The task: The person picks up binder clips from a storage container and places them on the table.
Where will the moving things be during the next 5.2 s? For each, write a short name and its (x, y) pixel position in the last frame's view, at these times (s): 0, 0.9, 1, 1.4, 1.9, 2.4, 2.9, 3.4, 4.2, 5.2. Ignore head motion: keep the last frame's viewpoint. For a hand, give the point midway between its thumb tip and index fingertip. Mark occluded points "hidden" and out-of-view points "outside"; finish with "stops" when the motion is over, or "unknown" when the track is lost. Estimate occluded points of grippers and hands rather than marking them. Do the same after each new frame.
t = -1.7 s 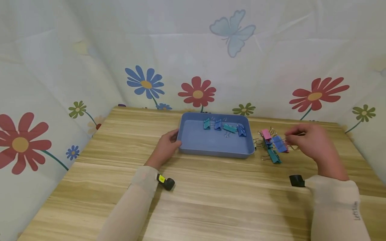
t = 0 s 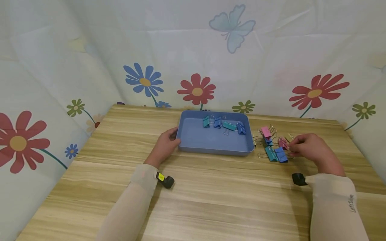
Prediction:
right hand: (288, 147) (288, 142) (289, 141) (281, 132) (267, 127) (252, 125) (238, 124) (234, 123) (236, 123) (234, 132)

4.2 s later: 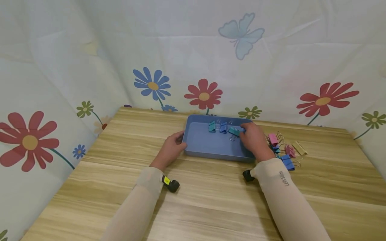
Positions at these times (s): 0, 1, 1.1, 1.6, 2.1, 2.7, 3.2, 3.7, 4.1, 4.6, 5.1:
blue binder clip: hidden hidden hidden (237, 147) (241, 144) (256, 136) (270, 130) (284, 128) (290, 131) (303, 138) (306, 148)
right hand: (243, 129) (241, 137) (240, 137) (240, 138) (246, 135) (262, 127) (279, 120) (297, 116) (304, 120) (314, 127) (312, 137)

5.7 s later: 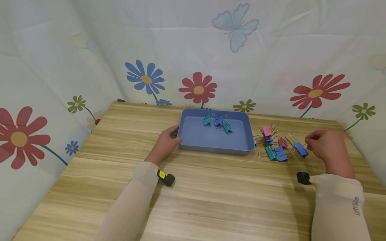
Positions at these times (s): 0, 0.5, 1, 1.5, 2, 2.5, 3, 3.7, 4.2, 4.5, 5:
blue binder clip: (301, 149) (299, 152) (298, 153) (298, 153) (297, 153) (297, 153) (292, 153) (290, 153) (298, 154) (294, 152) (294, 150)
right hand: (306, 140) (305, 144) (305, 145) (305, 144) (304, 144) (303, 141) (296, 141) (296, 143) (298, 143) stops

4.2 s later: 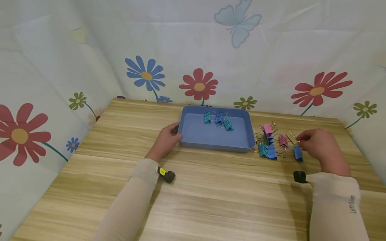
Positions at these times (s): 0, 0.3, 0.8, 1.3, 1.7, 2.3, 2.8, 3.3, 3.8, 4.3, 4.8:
blue binder clip: (298, 153) (295, 150) (295, 149) (291, 150) stops
right hand: (299, 141) (300, 140) (300, 140) (297, 141) (297, 142) (297, 141) (296, 136) (287, 132) (271, 128) (248, 122) (235, 123)

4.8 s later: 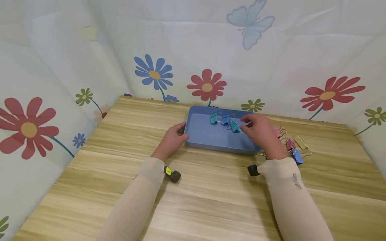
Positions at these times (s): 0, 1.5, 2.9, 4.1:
teal binder clip: (235, 127) hidden (242, 130) (292, 133)
right hand: (242, 125) (233, 122) (250, 124) (303, 125)

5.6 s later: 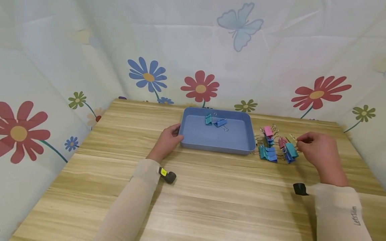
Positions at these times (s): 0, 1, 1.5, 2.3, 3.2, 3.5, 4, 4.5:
right hand: (298, 141) (299, 139) (298, 137) (276, 128) (247, 120) (244, 119) (237, 116) (232, 114)

